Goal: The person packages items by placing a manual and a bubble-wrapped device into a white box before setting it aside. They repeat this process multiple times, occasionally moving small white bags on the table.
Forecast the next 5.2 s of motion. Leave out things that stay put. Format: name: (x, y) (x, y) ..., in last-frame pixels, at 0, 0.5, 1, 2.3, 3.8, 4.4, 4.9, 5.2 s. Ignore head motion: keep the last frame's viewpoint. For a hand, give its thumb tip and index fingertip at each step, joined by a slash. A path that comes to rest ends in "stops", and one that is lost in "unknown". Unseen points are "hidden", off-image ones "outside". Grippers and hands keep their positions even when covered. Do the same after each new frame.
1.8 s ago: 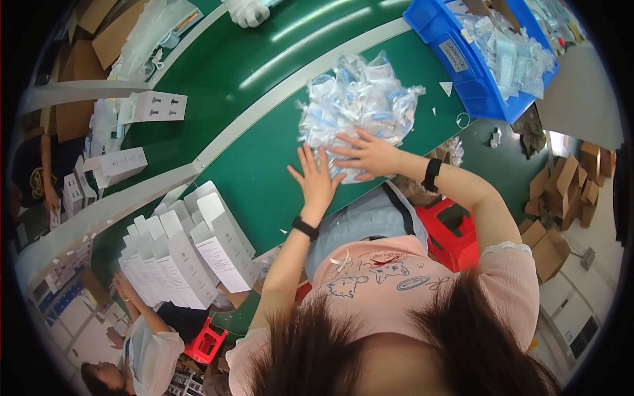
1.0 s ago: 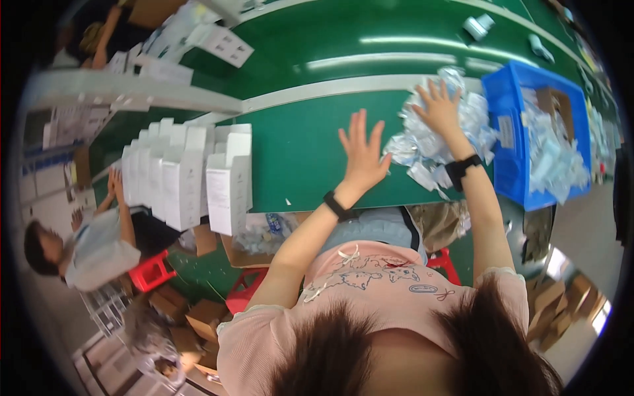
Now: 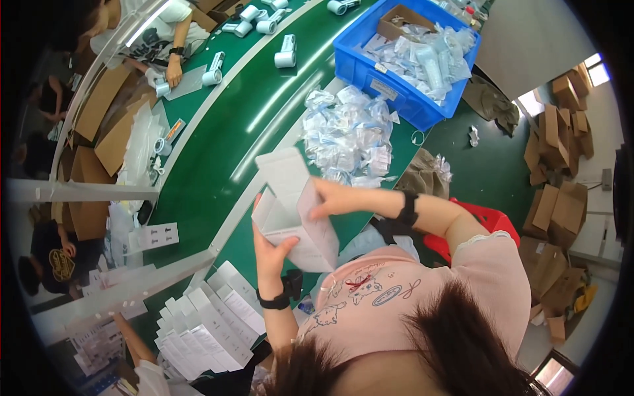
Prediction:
white carton box: (295, 213) (264, 186) (258, 184) (271, 208) (260, 218) (210, 111) (188, 148) (188, 148)
white carton box: (238, 295) (238, 295) (238, 295) (238, 295) (238, 295) (269, 258) (249, 249) (249, 236)
bubble-wrapped handheld fan: hidden (448, 52) (383, 36) (242, 209) (254, 222) (197, 114) (171, 146) (171, 146)
bubble-wrapped handheld fan: hidden hidden hidden (220, 171) (220, 171) (220, 171) (215, 191) (227, 165)
left hand: (300, 237)/(248, 202) (282, 201)/(229, 196) (285, 196)/(251, 194) (302, 196)/(267, 212) (248, 265)/(221, 262) (283, 262)/(249, 254) (261, 250)/(230, 245) (271, 235)/(238, 238)
right hand: (309, 209)/(293, 174) (425, 68)/(430, 61) (416, 48)/(402, 38) (268, 191)/(254, 173) (294, 225)/(263, 192) (223, 112)/(224, 72) (226, 190)/(201, 171) (235, 149)/(239, 111)

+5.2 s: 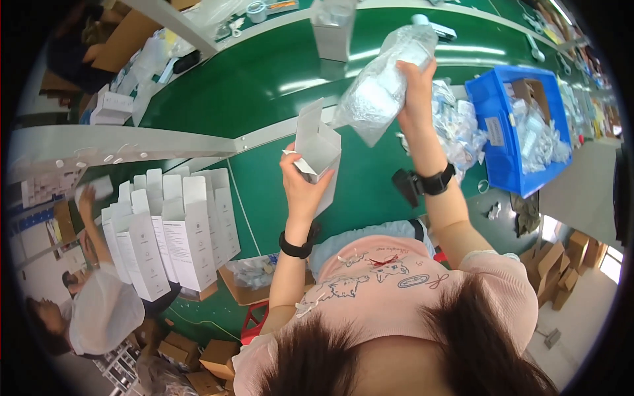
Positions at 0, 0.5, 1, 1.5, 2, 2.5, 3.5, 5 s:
white carton box: (317, 158) (356, 165) (368, 154) (368, 154) (363, 155) (365, 152) (357, 151) (386, 35)
white carton box: hidden hidden hidden (195, 231) (195, 231) (195, 231) (188, 237) (313, 185)
bubble-wrapped handheld fan: (386, 81) (391, 127) (374, 154) (372, 156) (370, 150) (369, 145) (361, 147) (415, 24)
bubble-wrapped handheld fan: hidden hidden hidden hidden hidden hidden outside (272, 77)
small white accessory bag: hidden hidden (451, 180) (423, 159) (358, 167) hidden hidden hidden
left hand: (331, 171)/(298, 151) (373, 166)/(345, 155) (370, 177)/(343, 158) (349, 153)/(346, 151) (346, 151)/(343, 150) (349, 151)/(343, 149) (205, 240)/(176, 222) (317, 185)/(301, 157)
right hand: (379, 70)/(403, 43) (372, 148)/(378, 117) (451, 178)/(456, 164) (437, 167)/(443, 165) (374, 182)/(374, 170) (357, 193)/(358, 176) (364, 172)/(372, 110) (271, 73)/(277, 43)

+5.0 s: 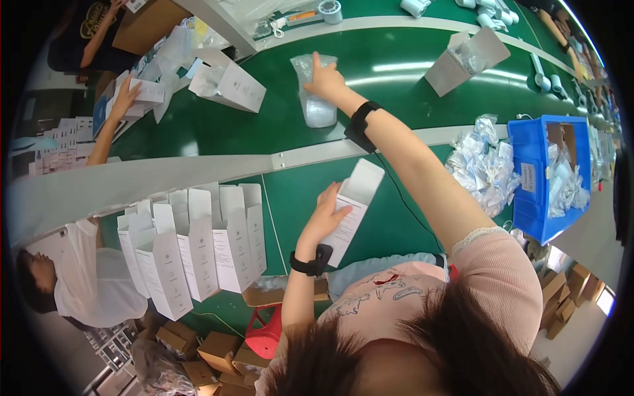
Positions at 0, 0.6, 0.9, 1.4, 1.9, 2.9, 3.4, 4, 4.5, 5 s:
white carton box: (349, 213) (363, 186) (374, 177) (363, 178) (370, 169) (398, 130) (417, 52) (357, 48) stops
white carton box: hidden hidden hidden hidden (252, 261) (262, 229) (357, 218) (384, 196) (406, 176) (398, 197)
bubble-wrapped handheld fan: (316, 91) (445, 163) (451, 222) (408, 221) (404, 218) (431, 162) (452, 65) hidden hidden hidden
bubble-wrapped handheld fan: hidden hidden hidden hidden hidden (565, 193) (565, 193) (555, 182) (580, 188) (460, 229)
small white accessory bag: hidden (479, 227) (479, 227) (473, 220) (404, 239) hidden hidden hidden hidden hidden
left hand: (352, 212)/(338, 182) (392, 209)/(366, 183) (401, 207)/(387, 196) (388, 222)/(366, 205) (371, 199)/(365, 197) (270, 237)/(243, 217) (345, 218)/(324, 189) (363, 212)/(340, 166) (389, 197)/(372, 163) (400, 205)/(369, 183)
right hand: (313, 84)/(321, 52) (456, 140)/(459, 127) (418, 203)/(432, 181) (474, 216)/(484, 210) (425, 228)/(428, 227) (408, 177)/(431, 121) (421, 78)/(457, 51) (546, 188)/(552, 187) (580, 193)/(587, 179) (450, 194)/(437, 185)

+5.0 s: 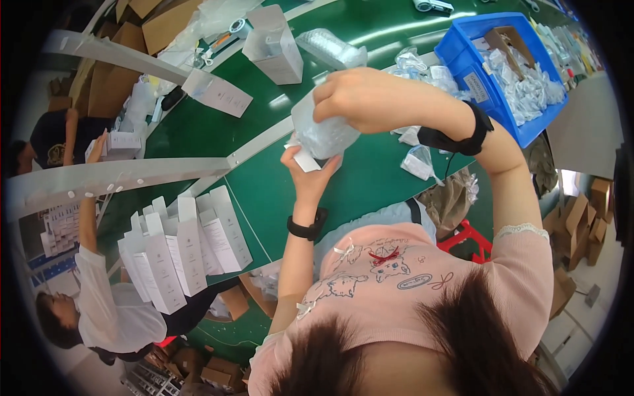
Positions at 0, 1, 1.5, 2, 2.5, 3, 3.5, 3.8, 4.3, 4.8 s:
white carton box: (315, 144) (296, 152) (308, 147) (297, 148) (303, 145) (293, 147) (291, 149) (294, 147) (251, 87) (169, 140)
white carton box: hidden hidden hidden (222, 232) (222, 232) (222, 232) (222, 232) (222, 232) (284, 199) (285, 204)
bubble-wrapped handheld fan: (325, 124) (295, 172) (306, 160) (309, 159) (312, 146) (310, 146) (309, 147) (308, 147) (265, 91) (231, 90)
bubble-wrapped handheld fan: (332, 49) (328, 102) (327, 140) stops
bubble-wrapped handheld fan: hidden hidden hidden hidden hidden hidden hidden hidden (293, 52) (283, 73)
small white accessory bag: (419, 163) (414, 162) (411, 162) (388, 144) (347, 116) hidden hidden hidden hidden hidden
left hand: (338, 158)/(296, 146) (322, 172)/(272, 154) (321, 169)/(283, 153) (317, 169)/(299, 155) (306, 156)/(301, 146) (294, 148)/(287, 146) (289, 150)/(284, 146) (239, 214)/(207, 208) (304, 216)/(269, 196) (289, 205)/(269, 189)
right hand: (348, 115)/(327, 112) (348, 134)/(339, 111) (415, 168)/(413, 146) (343, 134)/(308, 135) (363, 123)/(344, 114) (322, 167)/(314, 162) (328, 168)/(307, 160) (335, 163)/(314, 122) (279, 114)/(266, 57) (272, 73)/(264, 41)

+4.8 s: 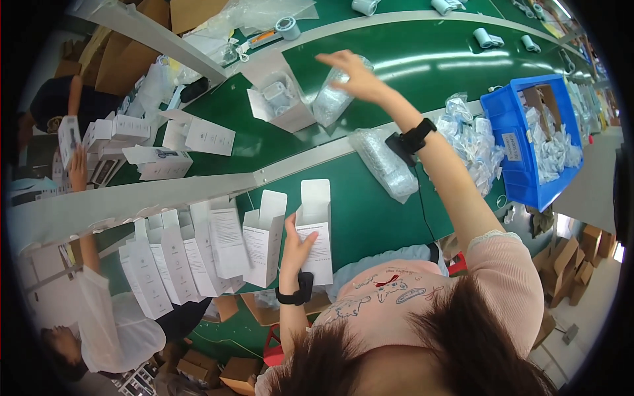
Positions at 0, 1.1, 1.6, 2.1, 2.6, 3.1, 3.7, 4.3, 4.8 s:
white carton box: (315, 233) (359, 206) (395, 206) (364, 202) (363, 208) (354, 220) (334, 76) (352, 100) (352, 100)
white carton box: (263, 241) (263, 241) (263, 241) (263, 241) (263, 241) (263, 241) (333, 231) (341, 175) (346, 185)
bubble-wrapped handheld fan: (384, 164) (384, 164) (384, 164) (384, 164) (384, 164) (384, 164) (384, 164) (396, 167) (431, 187)
bubble-wrapped handheld fan: (339, 92) (384, 161) (404, 167) (362, 203) (356, 194) (342, 128) (322, 51) (314, 57) hidden
small white accessory bag: hidden hidden hidden (455, 104) (436, 132) (353, 199) hidden hidden hidden
left hand: (319, 234)/(298, 212) (364, 191)/(325, 188) (389, 195)/(365, 187) (362, 220)/(333, 207) (346, 202)/(337, 200) (330, 200)/(315, 189) (339, 236)/(311, 208) (350, 200)/(321, 167) (370, 191)/(333, 184)
right hand: (327, 89)/(326, 51) (371, 160)/(405, 127) (398, 169)/(403, 132) (459, 103)/(464, 91) (450, 134)/(449, 123) (376, 224)/(355, 210) (330, 79)/(334, 29) (381, 152)/(384, 119) (374, 152)/(425, 132)

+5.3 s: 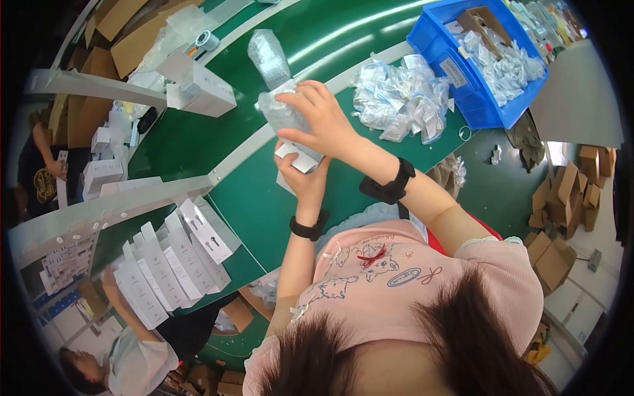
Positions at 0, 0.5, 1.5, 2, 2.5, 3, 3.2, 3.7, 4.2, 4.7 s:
white carton box: (297, 158) (294, 157) (293, 155) (298, 152) (269, 25) (216, 52) stops
white carton box: (209, 230) (209, 230) (209, 230) (209, 230) (245, 222) (247, 192) (242, 203) (275, 159) (288, 151) (286, 146)
bubble-wrapped handheld fan: (287, 114) (301, 161) (296, 159) (301, 154) (265, 21) (205, 52) stops
bubble-wrapped handheld fan: (269, 59) (269, 59) (269, 59) (269, 59) (269, 59) (198, 108) (198, 112) (263, 104) (291, 151) (290, 149)
small white accessory bag: hidden (403, 114) (302, 163) hidden hidden hidden hidden hidden hidden hidden
left hand: (326, 150)/(290, 151) (319, 176)/(280, 170) (288, 160)/(282, 161) (238, 186)/(211, 185) (265, 236)/(229, 222) (274, 215)/(246, 197) (270, 216)/(238, 208) (308, 166)/(267, 168) (310, 165)/(276, 167) (301, 162)/(288, 157)
right hand: (291, 126)/(286, 98) (400, 124)/(396, 108) (329, 178)/(317, 170) (322, 172)/(304, 131) (276, 39)/(290, 10) (207, 106)/(211, 74) (203, 111)/(200, 76) (286, 90)/(319, 57) (375, 64)/(373, 50) (388, 58)/(386, 49)

